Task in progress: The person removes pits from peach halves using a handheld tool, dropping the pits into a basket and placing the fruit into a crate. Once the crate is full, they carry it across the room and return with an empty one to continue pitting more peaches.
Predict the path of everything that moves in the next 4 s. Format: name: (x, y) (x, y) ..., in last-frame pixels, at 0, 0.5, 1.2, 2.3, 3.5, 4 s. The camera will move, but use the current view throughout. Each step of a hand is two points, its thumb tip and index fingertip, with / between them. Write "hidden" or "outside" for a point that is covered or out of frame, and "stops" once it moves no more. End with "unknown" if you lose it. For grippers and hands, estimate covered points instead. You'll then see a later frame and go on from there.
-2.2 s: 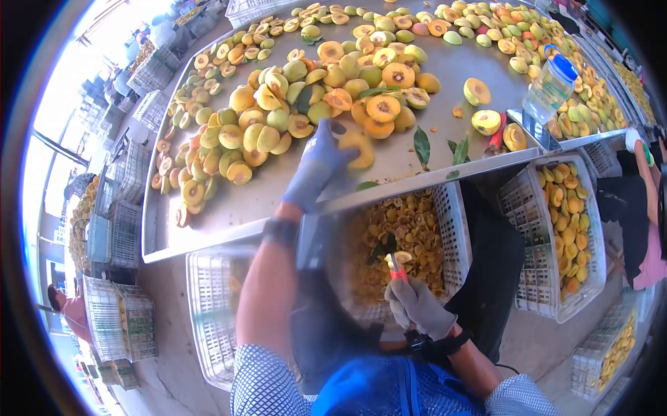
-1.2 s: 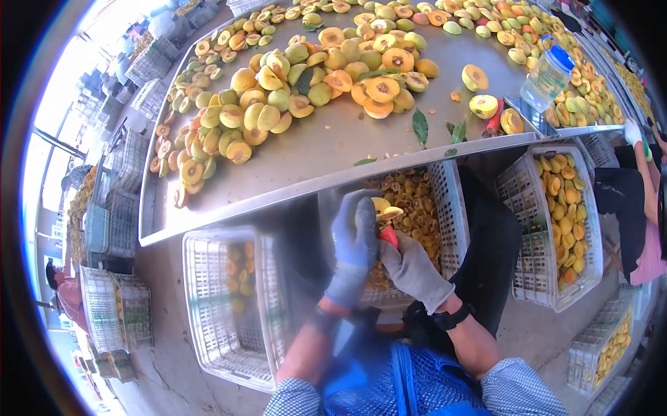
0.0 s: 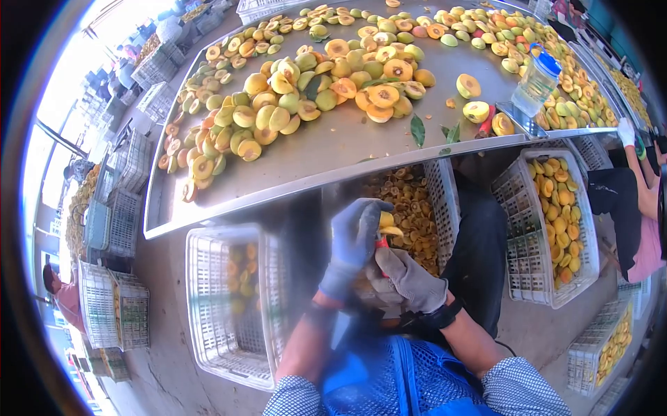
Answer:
red-handled pitting tool: (381, 244) (400, 253) (412, 233) (394, 225) (391, 243) (405, 250)
yellow peach half: (384, 220) (356, 221) hidden hidden hidden hidden
yellow peach half: (382, 97) (382, 97) (391, 96) (386, 204) (394, 219) (367, 220)
left hand: (374, 206)/(387, 210) (336, 198)/(352, 202) (393, 113)/(378, 95) (369, 193)/(385, 192) (394, 197)/(406, 221) (346, 197)/(371, 208)
right hand: (379, 246)/(377, 276) (409, 244)/(398, 274) (410, 236)/(402, 257) (388, 235)/(392, 232) (400, 241)/(390, 270) (416, 245)/(406, 271)

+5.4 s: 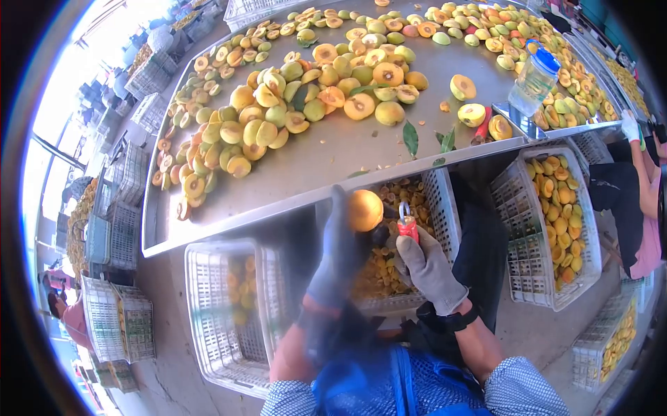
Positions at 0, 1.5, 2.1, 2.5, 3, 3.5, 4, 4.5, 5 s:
red-handled pitting tool: (407, 226) (404, 240) (401, 246) (396, 250) (392, 259) (386, 263) (387, 271) (401, 278) (393, 249)
yellow-orange peach half: (364, 210) hidden (382, 232) (385, 231) (391, 238) (389, 246) (391, 243) (365, 243) hidden
left hand: (346, 194)/(367, 188) (382, 220)/(396, 226) (358, 212)/(390, 219) (368, 209)/(393, 223) (387, 220)/(392, 235) (390, 228)/(396, 244) (381, 222)/(405, 244) (338, 219)/(373, 236) (310, 135)/(303, 112)
right hand: (399, 241)/(393, 236) (397, 244)/(398, 234) (393, 259)/(399, 247) (387, 261)/(392, 252) (382, 268)/(380, 268) (382, 266)/(381, 283) (389, 270)/(383, 292) (407, 264)/(396, 293) (393, 256)/(388, 276)

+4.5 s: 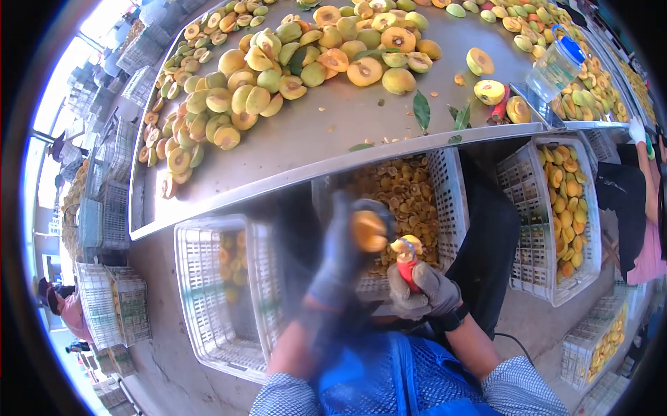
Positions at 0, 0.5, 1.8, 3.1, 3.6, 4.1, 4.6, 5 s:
red-handled pitting tool: (407, 270) (398, 234) (381, 226) (406, 227) (418, 219) (445, 187) (449, 188) (431, 195)
orange peach half: (333, 60) (333, 60) (373, 204) hidden hidden hidden hidden hidden
yellow peach half: (365, 71) (365, 71) (365, 71) (365, 71) (377, 75) (395, 98) (422, 192) (401, 206)
left hand: (338, 200)/(377, 220) (307, 101)/(300, 75) (355, 179)/(378, 184) (282, 168)/(273, 150) (378, 78)/(356, 65) (395, 103)/(379, 85) (414, 196)/(418, 181) (375, 183)/(403, 178)
right hand: (415, 255)/(401, 286) (397, 242)/(391, 262) (365, 239)/(366, 228) (408, 234)/(399, 257) (410, 224)/(404, 243) (431, 195)/(425, 197) (440, 184)/(422, 187) (427, 201)/(412, 200)

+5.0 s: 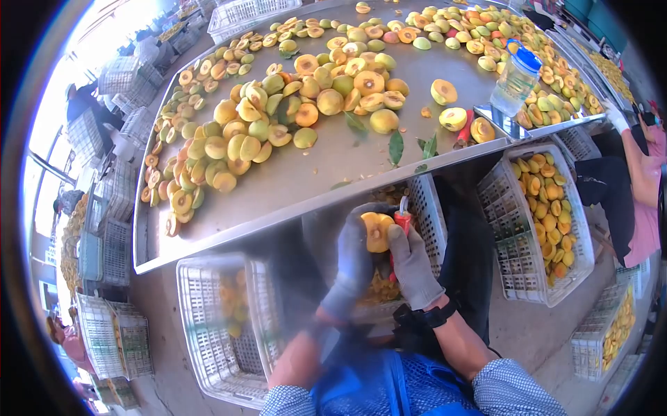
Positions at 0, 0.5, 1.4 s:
red-handled pitting tool: (402, 219) (381, 247) (375, 260)
left hand: (350, 213)/(376, 207) (354, 220)/(370, 212) (366, 221)/(378, 231)
right hand: (398, 225)/(388, 225) (372, 255)/(374, 254) (368, 263)/(364, 277)

